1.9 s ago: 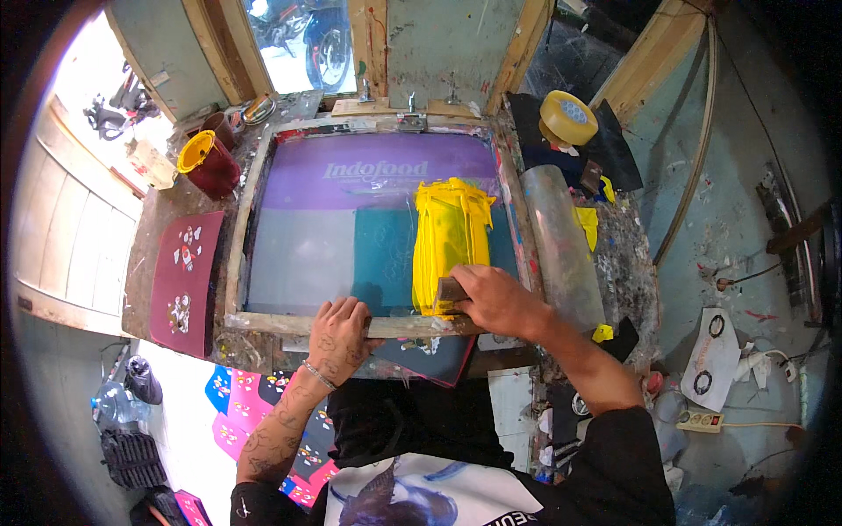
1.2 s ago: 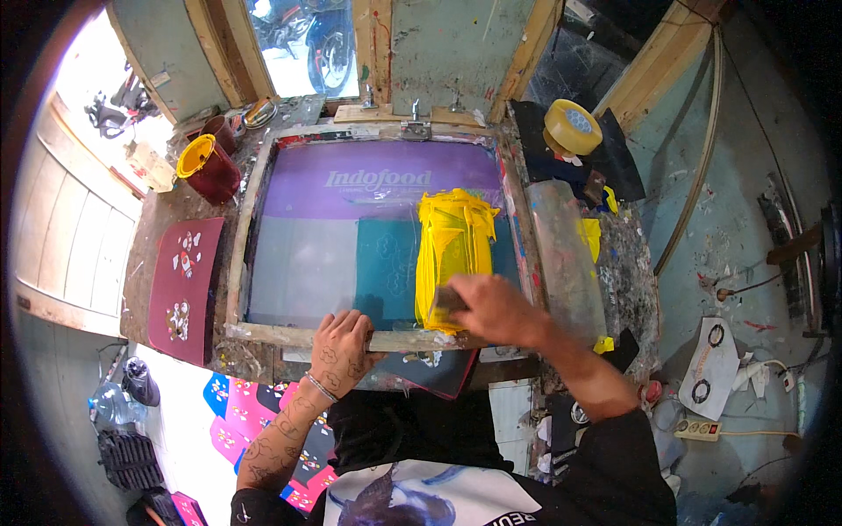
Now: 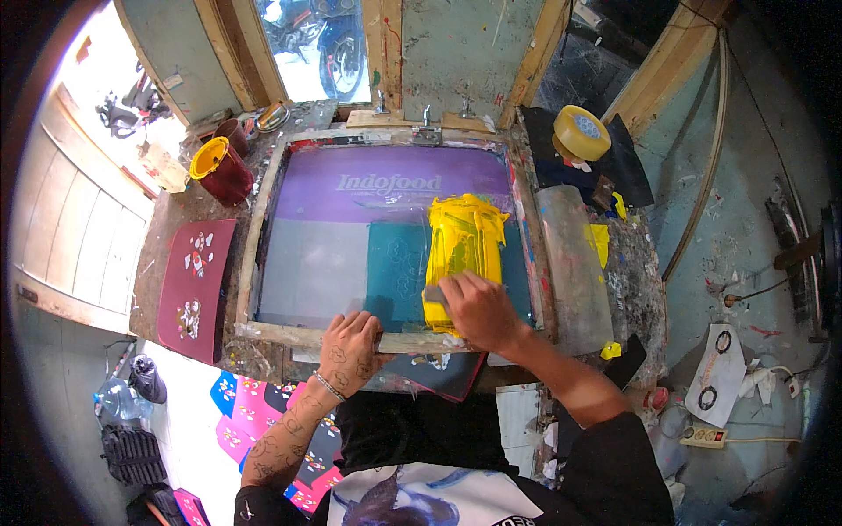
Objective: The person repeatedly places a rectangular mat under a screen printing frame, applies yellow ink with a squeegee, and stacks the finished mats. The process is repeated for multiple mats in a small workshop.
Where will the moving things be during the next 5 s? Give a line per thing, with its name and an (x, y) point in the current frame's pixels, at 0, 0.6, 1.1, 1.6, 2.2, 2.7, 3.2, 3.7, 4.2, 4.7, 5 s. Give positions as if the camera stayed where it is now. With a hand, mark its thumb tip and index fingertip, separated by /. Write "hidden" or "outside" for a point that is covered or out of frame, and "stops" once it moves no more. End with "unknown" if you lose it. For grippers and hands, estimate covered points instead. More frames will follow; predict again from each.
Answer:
wooden screen printing frame: (392, 239) (396, 236) (395, 236) (400, 235) (398, 236) (397, 240) (404, 237) (395, 135) (326, 112) (446, 59) (434, 85)
small squeegee: (438, 293) (485, 192) (478, 305) (478, 210) (478, 193) (459, 205) (463, 322) (537, 76) hidden hidden hidden
dark gray printed mat: (438, 372) (438, 372) (438, 372) (438, 372) (438, 372) (438, 372) (438, 372) (438, 304) (339, 343) (272, 423) (259, 447)
left hand: (390, 358)/(376, 335) (394, 356)/(380, 333) (389, 358)/(376, 337) (391, 359)/(377, 336) (394, 359)/(376, 336) (390, 360)/(376, 339) (390, 355)/(376, 332) (427, 357)/(421, 322) (302, 397)/(283, 392) (279, 470)/(281, 467) (245, 468)/(251, 469)
right hand: (449, 298)/(449, 290) (476, 206)/(490, 194) (491, 307)/(485, 298) (477, 212)/(473, 204) (479, 203)/(480, 189) (462, 210)/(460, 196) (472, 327)/(470, 317) (483, 74)/(546, 92) (510, 33)/(537, 46) (605, 14)/(596, 2) (591, 25)/(582, 17)

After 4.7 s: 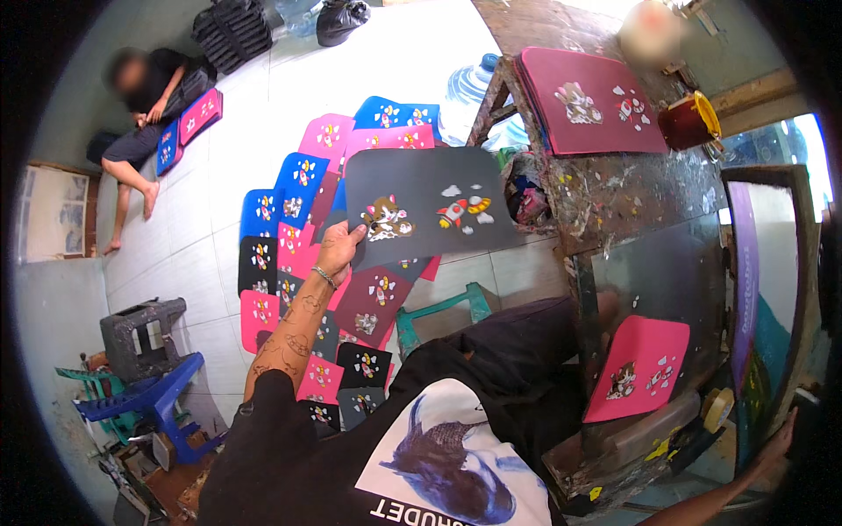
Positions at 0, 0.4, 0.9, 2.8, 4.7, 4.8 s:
wooden screen printing frame: (766, 302) (760, 312) (781, 316) hidden (786, 366) (785, 367)
clear plastic sheet: (638, 441) (638, 441) (638, 441) (638, 441) (631, 378) (630, 378)
dark gray printed mat: (428, 204) (422, 211) (711, 299) (357, 282) hidden hidden
dark gray printed mat: hidden hidden hidden (652, 376) (621, 351) (621, 351)
left hand: (364, 228)/(368, 228) (384, 201)/(379, 206) (710, 235)/(709, 240) (332, 319)/(330, 319) (609, 336)/(646, 316) (607, 333)/(645, 314)

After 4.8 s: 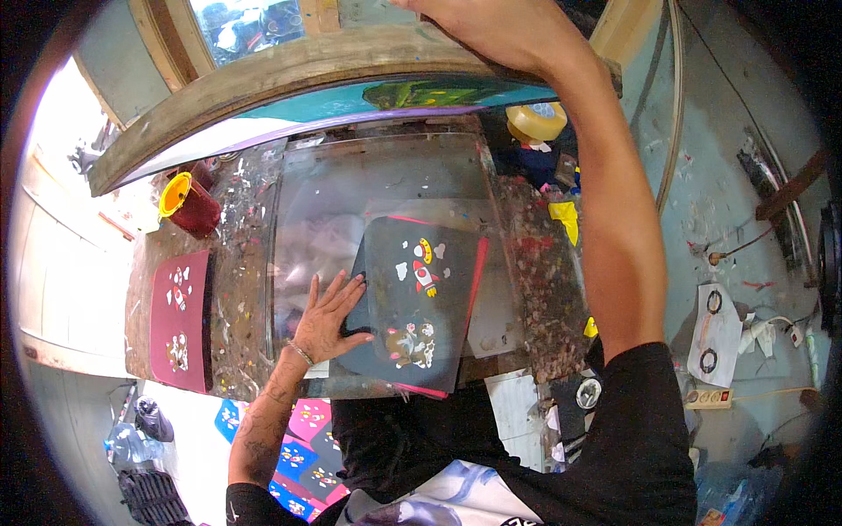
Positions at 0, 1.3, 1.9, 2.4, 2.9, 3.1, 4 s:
wooden screen printing frame: (355, 92) (328, 96) (330, 98) (347, 207) (360, 245) (355, 246) (361, 249)
small squeegee: hidden hidden hidden (448, 225) (432, 271) (439, 298) (435, 284)
clear plastic sheet: (441, 296) (439, 294) (440, 292) (483, 274) (533, 253) stops
dark gray printed mat: (410, 302) (413, 305) (414, 303) (415, 372) stops
left hand: (372, 339)/(361, 284) (366, 348)/(359, 290) (404, 342)/(391, 284) (337, 303)/(300, 259) (370, 360)/(352, 337) (370, 362)/(352, 340) (374, 364)/(356, 345)
right hand: outside/(470, 17) outside/(482, 21) outside/(490, 23) (415, 237)/(469, 211) (441, 288)/(438, 268) (449, 301)/(444, 284) (440, 286)/(439, 279)

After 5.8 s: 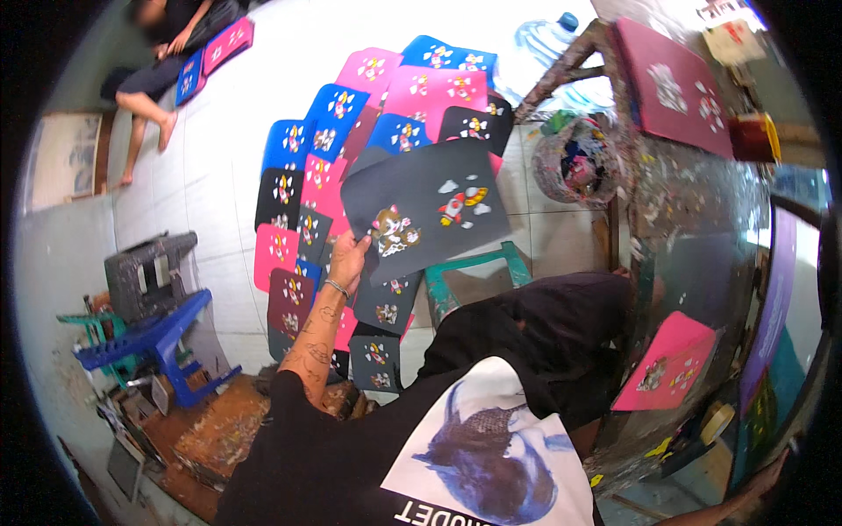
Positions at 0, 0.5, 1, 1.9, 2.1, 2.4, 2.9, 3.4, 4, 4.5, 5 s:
wooden screen printing frame: hidden (787, 329) (794, 341) (796, 397) (795, 394) (794, 391) (793, 390) (796, 396) (719, 328) (711, 323) (705, 317)
small squeegee: hidden hidden hidden hidden hidden hidden hidden hidden (679, 389) (682, 376) (703, 356)
clear plastic sheet: (674, 445) (674, 445) (674, 445) (670, 393) (668, 382) (664, 376) (658, 372) (672, 440) (668, 448) stops
dark gray printed mat: (428, 210) (378, 326) hidden hidden hidden hidden hidden hidden hidden hidden hidden
pink printed mat: (667, 364) (667, 364) (667, 364) (660, 352) (658, 349) (659, 351) (664, 356) (639, 387) stops
left hand: (369, 235)/(373, 224) (353, 357)/(346, 363) (651, 296)/(668, 287) unknown

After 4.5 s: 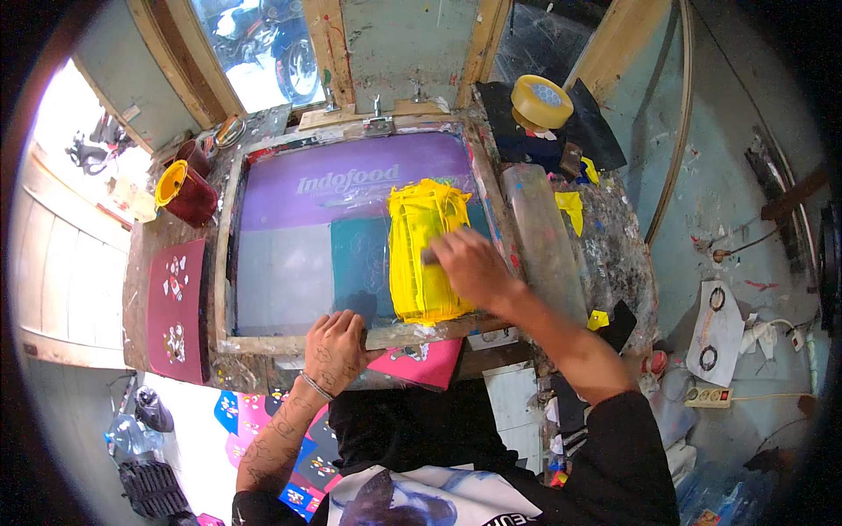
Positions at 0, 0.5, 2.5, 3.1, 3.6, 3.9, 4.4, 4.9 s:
wooden screen printing frame: (358, 234) (358, 239) (396, 29) (370, 37) (401, 65) (280, 88) (342, 65) (336, 69)
small squeegee: (433, 255) (419, 208) hidden hidden hidden hidden hidden hidden
clear plastic sheet: (543, 243) (543, 243) (543, 243) (543, 243) (543, 243) (543, 243) (438, 281) (437, 280)
pink printed mat: (418, 363) (418, 363) (329, 461) (476, 480) (476, 480) hidden hidden hidden
left hand: (386, 354)/(358, 337) (391, 357)/(360, 339) (351, 497)/(350, 494) (506, 497)/(509, 495) (336, 489)/(331, 488) (347, 357)/(329, 320) (361, 348)/(356, 281) (359, 348)/(355, 280)
right hand: (439, 259)/(436, 253) (424, 210)/(421, 204) outside outside outside outside outside outside

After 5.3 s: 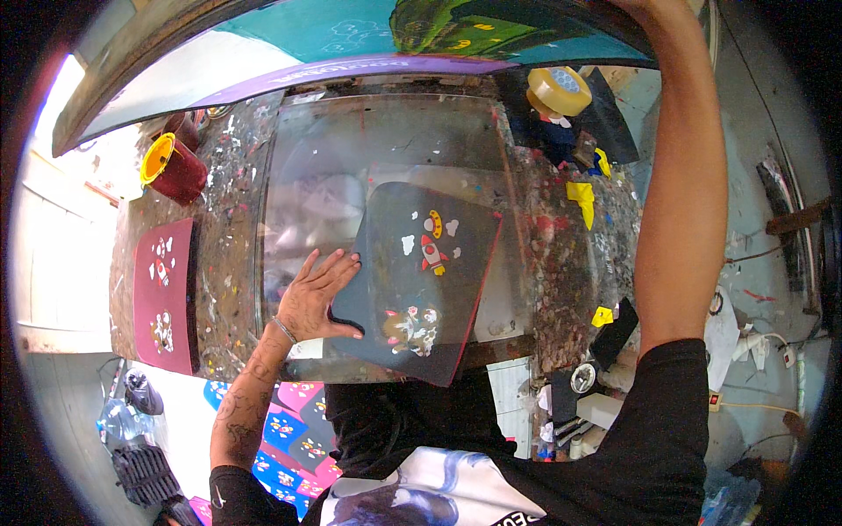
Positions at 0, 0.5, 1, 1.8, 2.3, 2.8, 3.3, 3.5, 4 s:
wooden screen printing frame: (353, 37) (354, 40) (349, 40) (344, 35) (344, 36) (346, 38) (355, 51) (360, 172) (361, 215)
small squeegee: hidden hidden hidden hidden hidden hidden hidden (484, 204) (442, 251)
clear plastic sheet: (445, 268) (442, 268) (444, 267) (443, 267) (442, 266) (444, 267) (556, 254) stops
dark gray printed mat: (416, 281) (414, 281) (415, 280) (417, 281) (416, 280) (417, 281) (385, 277) stops
left hand: (359, 337)/(356, 263) (361, 340)/(356, 264) (361, 337)/(356, 263) (363, 337)/(357, 264) (362, 337)/(357, 264) (363, 335)/(356, 264) (532, 308)/(514, 202) (349, 291)/(333, 241) (381, 343)/(363, 320)
right hand: outside outside outside outside outside outside outside/(534, 23) (436, 238)/(495, 190) (455, 270)/(449, 250)

